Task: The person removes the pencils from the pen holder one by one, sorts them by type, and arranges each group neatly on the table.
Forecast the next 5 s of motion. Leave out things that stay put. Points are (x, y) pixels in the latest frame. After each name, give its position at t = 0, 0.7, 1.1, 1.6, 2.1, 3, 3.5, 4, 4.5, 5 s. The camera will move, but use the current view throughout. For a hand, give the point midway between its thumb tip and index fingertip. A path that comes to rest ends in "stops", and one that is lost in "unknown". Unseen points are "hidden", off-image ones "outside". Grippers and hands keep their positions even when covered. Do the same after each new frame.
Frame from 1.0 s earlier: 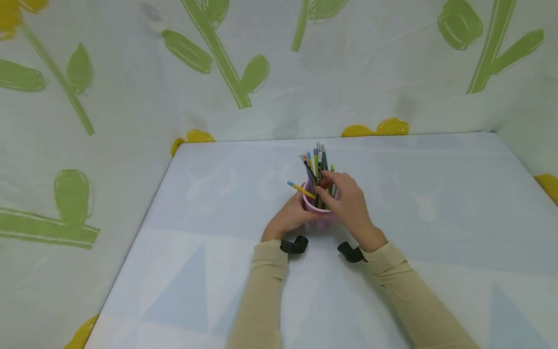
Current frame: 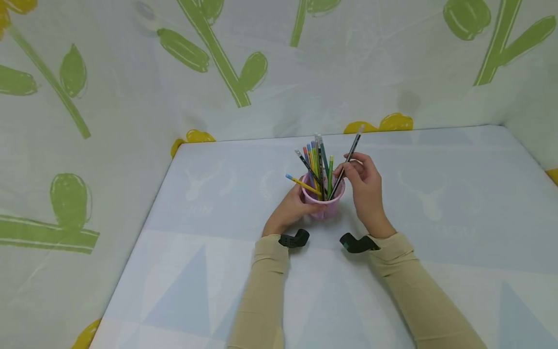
pink pen holder: (323, 196) (322, 191) (322, 188) (322, 185) (332, 181) (331, 176) stops
black pencil: (346, 164) (362, 178) (354, 184) (357, 187) (360, 185) (363, 170) stops
yellow pencil with blue eraser: (304, 185) (304, 185) (304, 185) (304, 185) (304, 185) (304, 185) (304, 185) (316, 165) (305, 160) (285, 159)
left hand: (321, 190) (319, 185) (317, 182) (316, 181) (320, 178) (319, 171) (314, 169) (317, 172) (301, 162) (270, 157)
right hand: (344, 161) (365, 167) (352, 174) (355, 180) (359, 178) (365, 167) (340, 169) (333, 174) stops

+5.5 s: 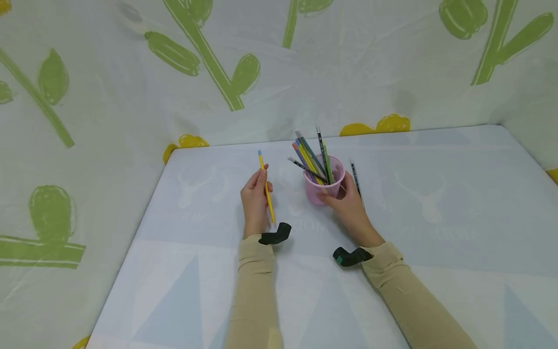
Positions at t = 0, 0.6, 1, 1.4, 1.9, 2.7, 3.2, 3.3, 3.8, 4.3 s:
yellow pencil with blue eraser: (267, 188) (265, 183) (264, 184) (263, 184) (260, 201) stops
left hand: (263, 168) (264, 183) (263, 187) (261, 185) (263, 174) (298, 174) (302, 176) (304, 177) (309, 178) (314, 178)

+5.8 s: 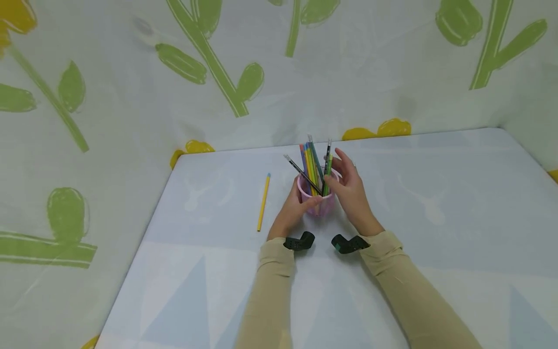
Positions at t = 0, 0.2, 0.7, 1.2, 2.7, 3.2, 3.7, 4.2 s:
black pencil: (327, 165) (327, 165) (333, 167) (346, 162) (373, 179) stops
right hand: (330, 162) (328, 159) (331, 159) (353, 147) (372, 160) (373, 166) stops

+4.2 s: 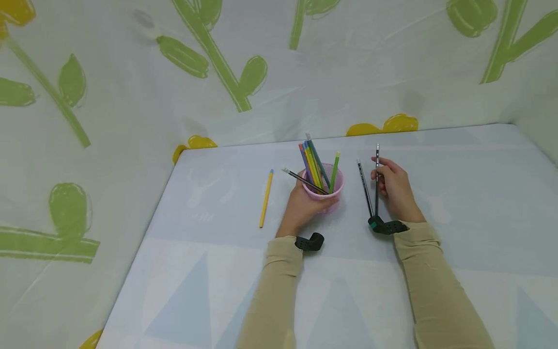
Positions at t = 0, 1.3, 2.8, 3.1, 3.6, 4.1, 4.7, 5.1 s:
left hand: (324, 184) (325, 182) (323, 182) (323, 183) (322, 181) (320, 178) (312, 172) (312, 172)
right hand: (376, 163) (371, 168) (366, 159) (352, 163) (332, 178) (322, 183) (318, 183) (316, 181)

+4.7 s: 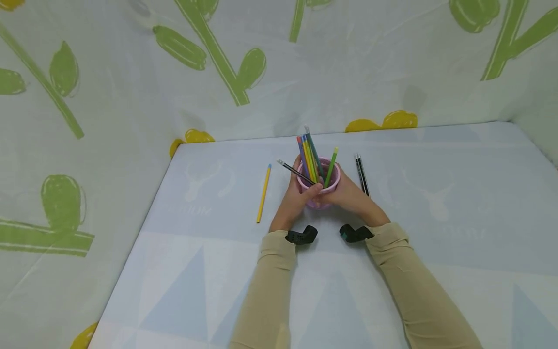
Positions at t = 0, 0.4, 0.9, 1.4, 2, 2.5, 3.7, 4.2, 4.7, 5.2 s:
purple pencil with orange eraser: (303, 158) (303, 158) (297, 163) (296, 165) (296, 166) (294, 166) (245, 150) (259, 153) stops
left hand: (310, 168) (310, 168) (312, 176) (304, 174) (300, 172) (295, 165) (244, 144) (256, 146) (258, 152) (258, 156)

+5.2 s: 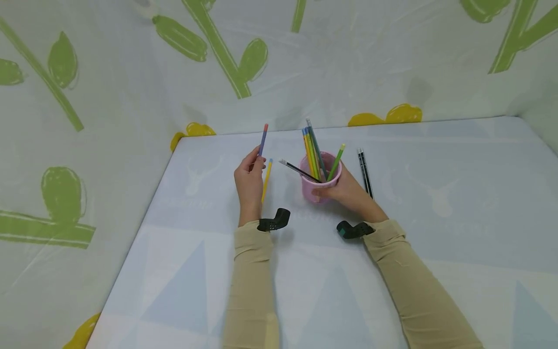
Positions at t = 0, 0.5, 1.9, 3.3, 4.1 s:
purple pencil with orange eraser: (260, 152) (259, 163) (262, 177) (261, 186) (261, 186)
left hand: (259, 151) (256, 162) (261, 177) (292, 167) (314, 172)

